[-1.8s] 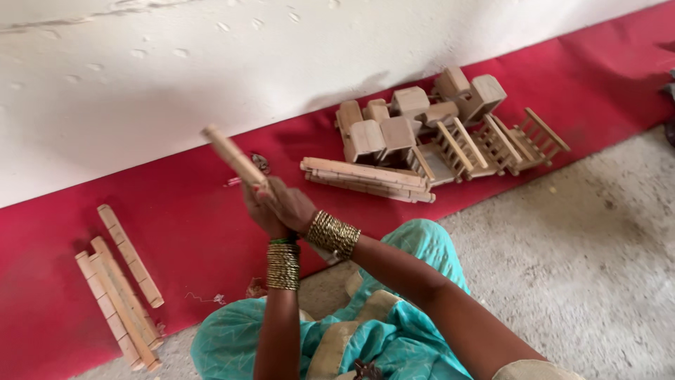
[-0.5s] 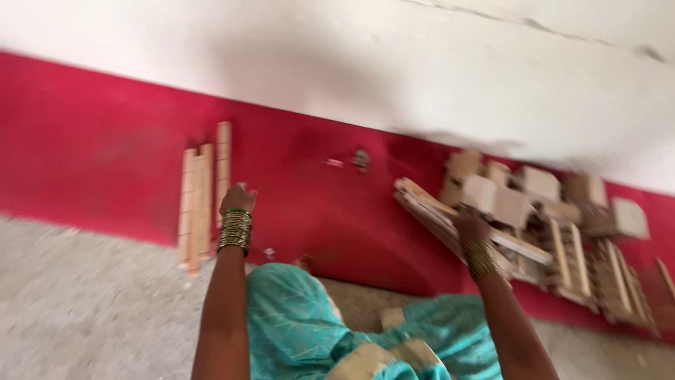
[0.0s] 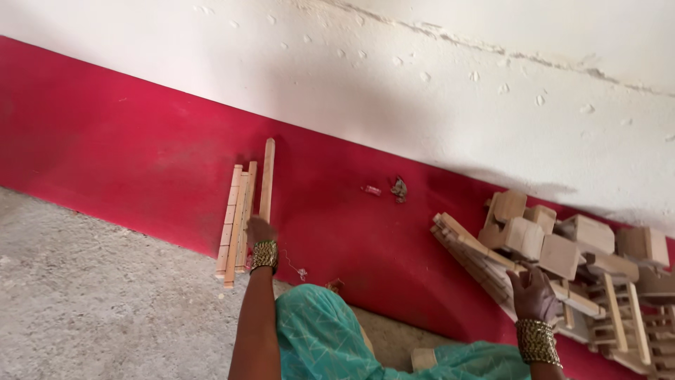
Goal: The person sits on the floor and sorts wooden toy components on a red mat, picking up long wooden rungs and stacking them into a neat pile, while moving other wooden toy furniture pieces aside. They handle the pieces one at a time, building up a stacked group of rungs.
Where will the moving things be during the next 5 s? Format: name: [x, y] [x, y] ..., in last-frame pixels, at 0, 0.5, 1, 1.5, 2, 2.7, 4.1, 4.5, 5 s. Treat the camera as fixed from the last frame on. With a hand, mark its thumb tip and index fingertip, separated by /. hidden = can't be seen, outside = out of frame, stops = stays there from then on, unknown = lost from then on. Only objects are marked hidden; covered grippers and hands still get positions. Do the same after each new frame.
long grooved wooden rung: [266, 201] [373, 195] [415, 202] [416, 214] [415, 212] [395, 214] [473, 252] [519, 271] [516, 268]
long grooved wooden rung: [236, 229] [236, 229] [236, 229] [236, 229] [236, 229] [236, 229] [236, 229] [236, 229] [245, 218]
left hand: [265, 215]/[252, 212] [359, 176]/[356, 182] [429, 184]/[417, 189] [426, 181]/[416, 188] [431, 183]/[430, 182] [411, 198]/[410, 198] [375, 205]/[368, 195] [305, 192]/[303, 183] [253, 238]/[242, 230]
right hand: [507, 273]/[521, 264] [448, 239]/[445, 234] [428, 192]/[422, 185] [404, 206]/[426, 190] [414, 212]/[422, 201] [411, 229]/[411, 216] [463, 243]/[466, 232] [507, 261]/[506, 242] [517, 266]/[510, 245]

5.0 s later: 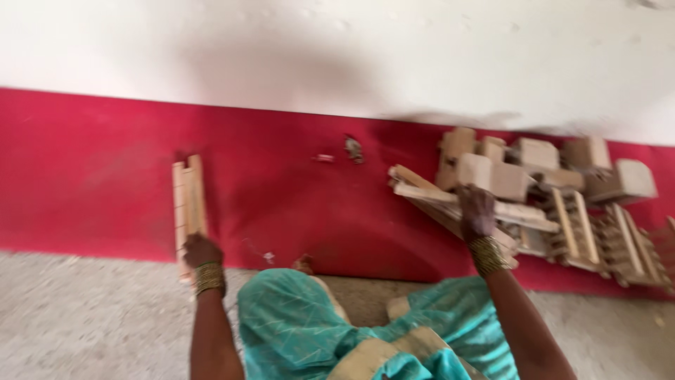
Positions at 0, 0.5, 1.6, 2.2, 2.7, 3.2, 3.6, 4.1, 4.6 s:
long grooved wooden rung: [469, 204] [452, 203] stops
long grooved wooden rung: [197, 216] [207, 218] [355, 198] [360, 196] [354, 191] [359, 188] [360, 190] [364, 188] [359, 191]
left hand: [206, 235]/[193, 230] [217, 243]/[198, 244] [332, 151]/[338, 147] [343, 159]/[349, 154] [339, 153]/[348, 150] [360, 143]/[366, 143] [352, 140]/[361, 144] [356, 141]/[364, 141] [345, 141]/[335, 129]
right hand: [469, 201]/[458, 183] [444, 205]/[435, 190] [336, 180]/[332, 164] [327, 193]/[347, 163] [302, 244]/[295, 238] [292, 253]/[287, 250] [344, 219]/[339, 213] [369, 187]/[375, 174] [382, 218]/[382, 194]

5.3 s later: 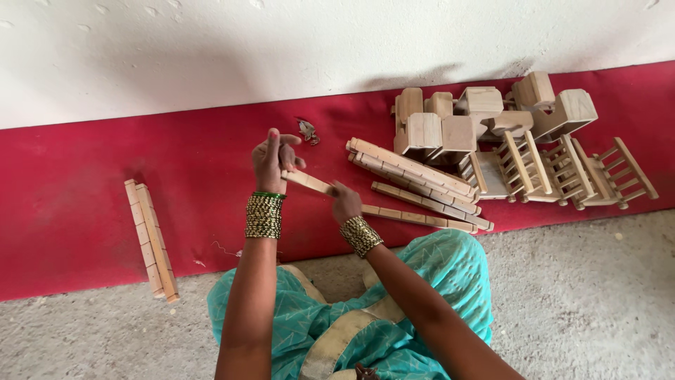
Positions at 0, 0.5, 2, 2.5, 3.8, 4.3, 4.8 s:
long grooved wooden rung: [311, 183] [313, 184] [361, 167] [420, 160] [419, 170] stops
long grooved wooden rung: [142, 239] [142, 239] [142, 239] [142, 229] [192, 170] [276, 197] [282, 193]
left hand: [273, 131]/[295, 144] [249, 140]/[276, 142] [213, 148]/[222, 144] [164, 244]/[129, 255] [184, 193]/[172, 189] [273, 169]/[262, 173] [247, 166]/[261, 174]
right hand: [340, 189]/[328, 176] [337, 191]/[326, 177] [382, 170]/[374, 162] [449, 162]/[436, 148] [406, 177]/[403, 164] [330, 195]/[328, 194] [328, 186]/[331, 187]

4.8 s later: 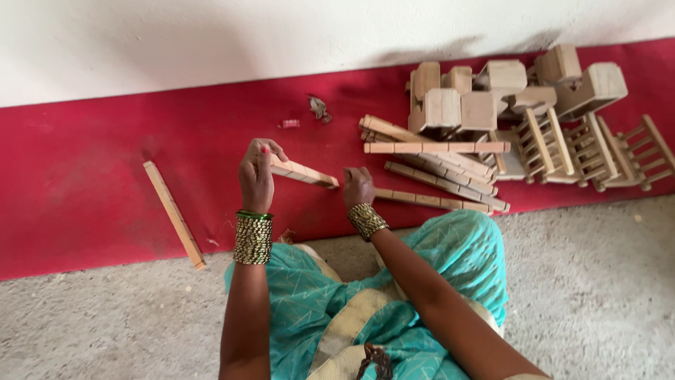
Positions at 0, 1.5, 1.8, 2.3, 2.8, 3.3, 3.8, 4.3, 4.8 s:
long grooved wooden rung: [298, 172] [293, 176] [295, 174] [292, 173] [304, 178] [289, 177] [319, 166] [428, 133] [452, 136]
left hand: [264, 144]/[277, 153] [234, 140]/[249, 147] [216, 145]/[249, 138] [241, 136]/[259, 145] [230, 148]/[279, 149] [263, 162]/[286, 161] [284, 151]/[306, 155] [311, 146]/[319, 146] [219, 242]/[166, 242]
right hand: [343, 165]/[346, 166] [330, 176]/[323, 177] [299, 175]/[288, 159] [299, 168]/[288, 157] [320, 184]/[327, 184] [346, 194]/[335, 183] [337, 171]/[337, 154] [434, 141]/[435, 128] [464, 137]/[455, 129]

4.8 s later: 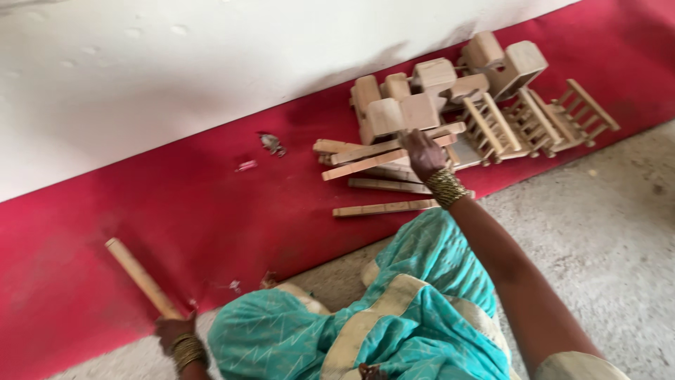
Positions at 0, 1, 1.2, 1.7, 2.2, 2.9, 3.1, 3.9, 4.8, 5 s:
long grooved wooden rung: [151, 287] [276, 230] [270, 231] [272, 214] [280, 175] [270, 164] [275, 171] [275, 173] [254, 185] [283, 184]
left hand: [200, 303]/[143, 320] [245, 207]/[239, 196] [243, 219]/[235, 206] [233, 185]/[239, 180] [251, 158]/[255, 155] [228, 121]/[226, 119] [224, 124]/[226, 121] [208, 138]/[253, 121] [220, 181]/[249, 162] [250, 184]/[278, 165]
right hand: [410, 141]/[400, 136] [313, 203]/[309, 202] [304, 218]/[300, 219] [294, 217]/[291, 208] [286, 171]/[277, 156] [293, 170]/[285, 157] [296, 170]/[290, 165] [282, 168]/[276, 157] [355, 182]/[345, 177] [366, 195]/[353, 178]

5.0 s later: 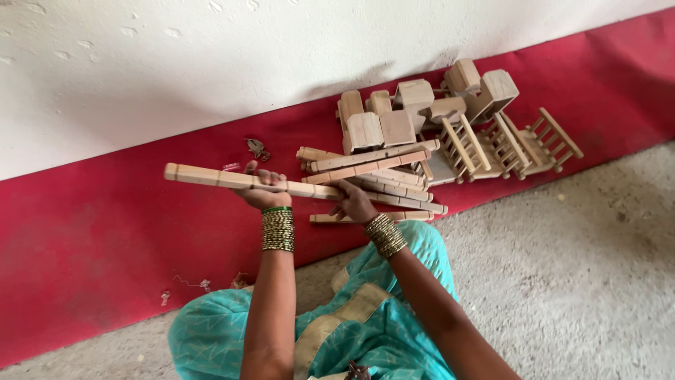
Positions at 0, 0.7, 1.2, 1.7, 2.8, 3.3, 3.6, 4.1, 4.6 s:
long grooved wooden rung: [367, 168] [367, 168] [367, 168] [367, 168] [367, 168] [367, 168] [367, 168] [367, 168] [359, 151]
long grooved wooden rung: [258, 184] [300, 150] [313, 153] [369, 167] [356, 202] [361, 123] [264, 111] [96, 202] [45, 220]
left hand: [226, 182]/[254, 165] [310, 137]/[304, 136] [323, 153]/[307, 145] [374, 169]/[378, 140] [346, 220]/[334, 208] [347, 177]/[342, 175] [288, 155]/[281, 151] [127, 174]/[108, 170] outside
right hand: [340, 201]/[329, 184] [325, 212]/[331, 200] [331, 201]/[331, 200] [381, 165]/[365, 169] [427, 154]/[416, 154] [362, 101]/[355, 107] [329, 151]/[338, 145] [329, 172]/[331, 155] [332, 139]/[332, 137]

